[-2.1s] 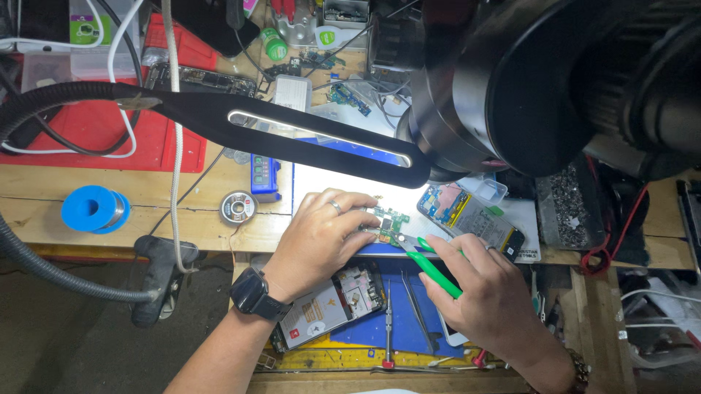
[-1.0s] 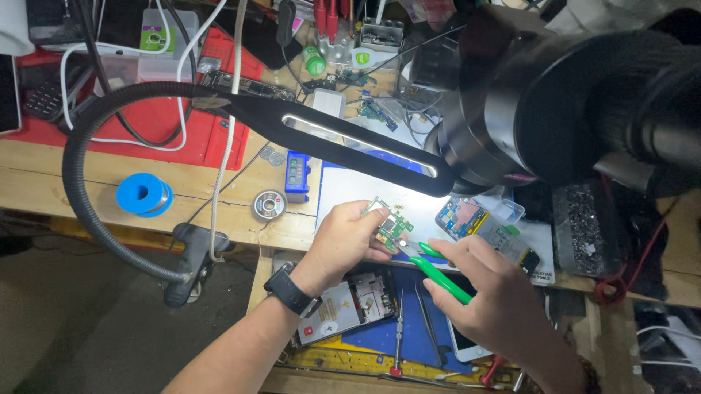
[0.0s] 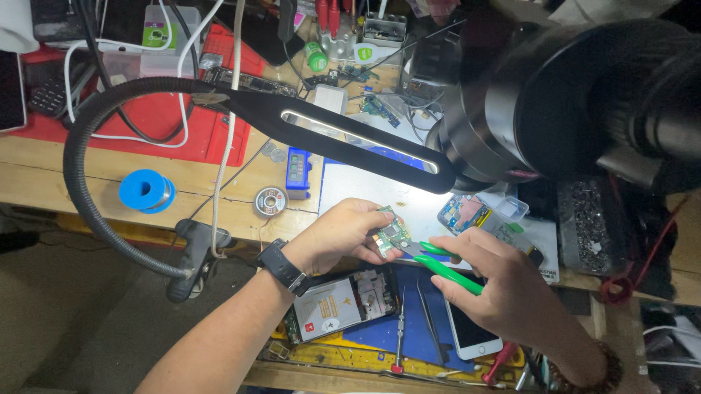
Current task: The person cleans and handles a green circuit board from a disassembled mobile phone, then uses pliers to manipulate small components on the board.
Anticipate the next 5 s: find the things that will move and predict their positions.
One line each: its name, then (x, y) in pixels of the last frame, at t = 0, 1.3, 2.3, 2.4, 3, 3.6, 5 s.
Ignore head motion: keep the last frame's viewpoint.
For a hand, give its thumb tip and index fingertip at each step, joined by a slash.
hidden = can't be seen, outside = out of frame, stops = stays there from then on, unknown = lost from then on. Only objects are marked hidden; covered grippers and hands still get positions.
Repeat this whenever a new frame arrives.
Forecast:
green-handled cutting pliers: (439, 262) (439, 262) (438, 262) (439, 262) (439, 261) (452, 253) (440, 268)
right hand: (436, 285)/(432, 247) (438, 285)/(431, 247) (435, 280)/(431, 250) (436, 280)/(431, 250) (437, 279)/(431, 252) (449, 269)/(443, 240) (428, 288)/(434, 246)

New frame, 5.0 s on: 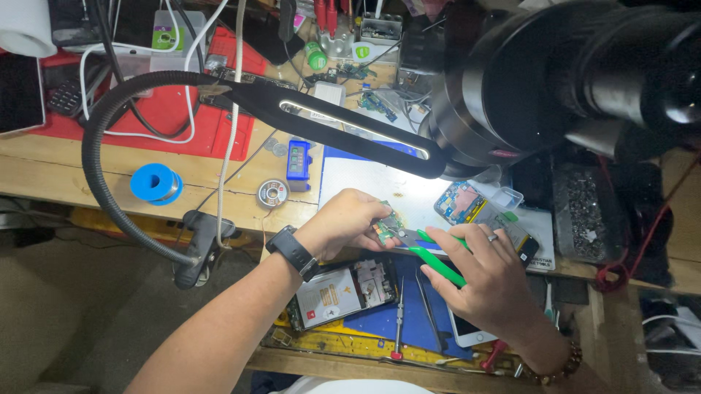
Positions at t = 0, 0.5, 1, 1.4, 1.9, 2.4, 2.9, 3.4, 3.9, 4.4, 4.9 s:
green circuit board: (388, 224) (388, 227) (387, 227) (387, 227) (388, 229) (388, 229) (389, 228) (390, 228) (397, 208) (398, 204) (402, 211)
green-handled cutting pliers: (435, 253) (430, 252) (430, 251) (433, 249) (436, 246) (443, 248) (441, 247) (441, 248) (443, 248) (442, 249) (449, 245)
left hand: (386, 209)/(394, 223) (387, 210)/(394, 223) (389, 213)/(397, 224) (389, 212)/(396, 226) (389, 214)/(396, 228) (389, 213)/(397, 225) (391, 214)/(399, 225) (392, 213)/(399, 225) (405, 221)/(402, 218) (401, 217)/(406, 210) (399, 220)/(404, 212)
right hand: (424, 273)/(429, 231) (425, 269)/(427, 230) (424, 269)/(430, 233) (426, 265)/(430, 231) (432, 266)/(435, 228) (437, 273)/(443, 229) (436, 272)/(440, 227) (434, 268)/(439, 229) (433, 262)/(448, 228) (433, 260)/(445, 230) (440, 262)/(448, 227)

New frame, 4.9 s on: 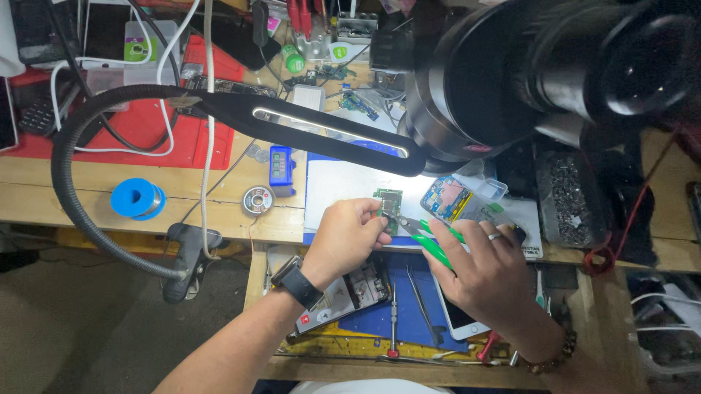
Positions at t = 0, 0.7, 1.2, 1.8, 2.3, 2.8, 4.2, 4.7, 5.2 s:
green-handled cutting pliers: (433, 240) (447, 221) (449, 220) (453, 217) (441, 242) (442, 248) (432, 256) (416, 251) (415, 245)
left hand: (384, 219)/(389, 210) (384, 223)/(387, 218) (384, 224)/(388, 217) (384, 220)/(389, 207) (383, 210)/(387, 215) (383, 213)/(383, 222) (384, 213)/(385, 224) (381, 210)/(387, 215) (383, 209)/(387, 212)
right hand: (426, 257)/(431, 222) (446, 243)/(443, 206) (446, 240)/(442, 206) (450, 230)/(447, 204) (436, 249)/(433, 231) (440, 253)/(431, 237) (421, 275)/(435, 268) (405, 265)/(428, 246) (404, 253)/(426, 237)

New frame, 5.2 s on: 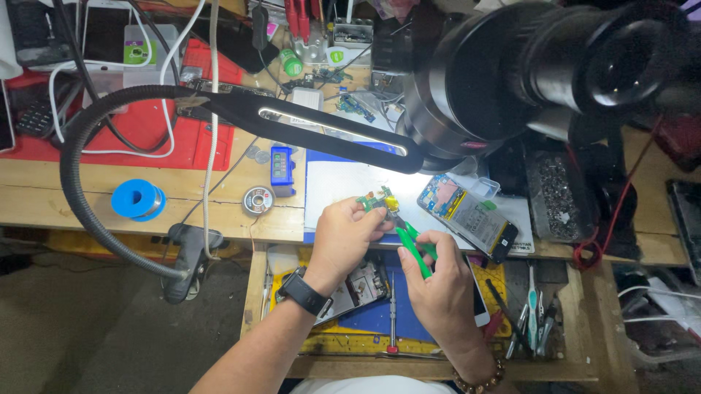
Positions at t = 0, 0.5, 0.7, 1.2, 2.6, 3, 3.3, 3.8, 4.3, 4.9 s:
green circuit board: (378, 205) (379, 206) (379, 206) (377, 208) (376, 196) (376, 197) (373, 199) (378, 201) (382, 202) (394, 184)
green-handled cutting pliers: (413, 244) (414, 240) (416, 240) (414, 239) (446, 302) (549, 334) (543, 335) (551, 315) stops
small metal shield with yellow tape: (391, 204) (391, 201) (390, 201) (389, 204) (413, 265) (530, 294) hidden hidden hidden hidden
left hand: (381, 210)/(384, 213) (380, 197)/(388, 207) (379, 196)/(387, 208) (378, 200)/(386, 209) (375, 193)/(382, 194) (376, 198)/(375, 186) (369, 200)/(369, 182) (363, 203)/(371, 182) (364, 199)/(373, 181) (374, 185)/(375, 172)
right hand: (402, 252)/(423, 236) (404, 248)/(414, 225) (405, 246)/(411, 226) (413, 245)/(407, 228) (444, 314)/(444, 285) (533, 344)/(549, 317) (537, 346)/(559, 318) (543, 323)/(574, 311) (449, 275)/(461, 254) (398, 205)/(410, 180)

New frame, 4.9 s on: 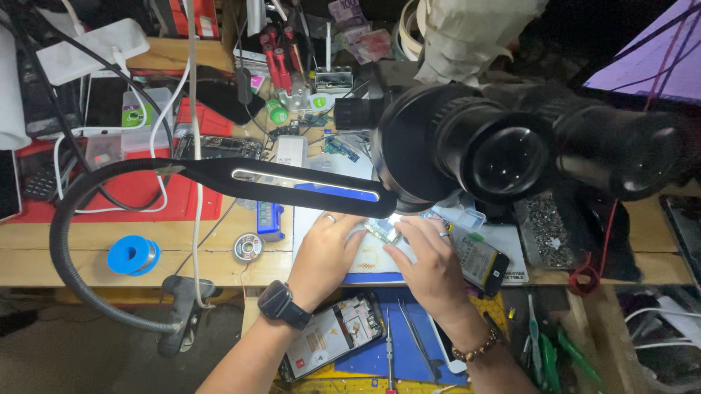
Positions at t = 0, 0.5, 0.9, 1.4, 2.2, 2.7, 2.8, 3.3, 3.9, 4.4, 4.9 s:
green circuit board: (381, 229) (385, 231) (387, 230) (391, 229) (389, 221) stops
opened phone with blue frame and exposed battery: (469, 254) (450, 245) (461, 247) (487, 252) stops
left hand: (362, 231)/(362, 219) (369, 233)/(371, 221) stops
right hand: (387, 249)/(396, 224) (427, 263)/(447, 229) (462, 279)/(485, 241) (397, 249)/(409, 228) (398, 237)/(406, 223) (402, 236)/(408, 222) (404, 235)/(409, 221) (407, 236)/(412, 222) (405, 239)/(412, 232) (405, 237)/(410, 235) (403, 237)/(407, 236)

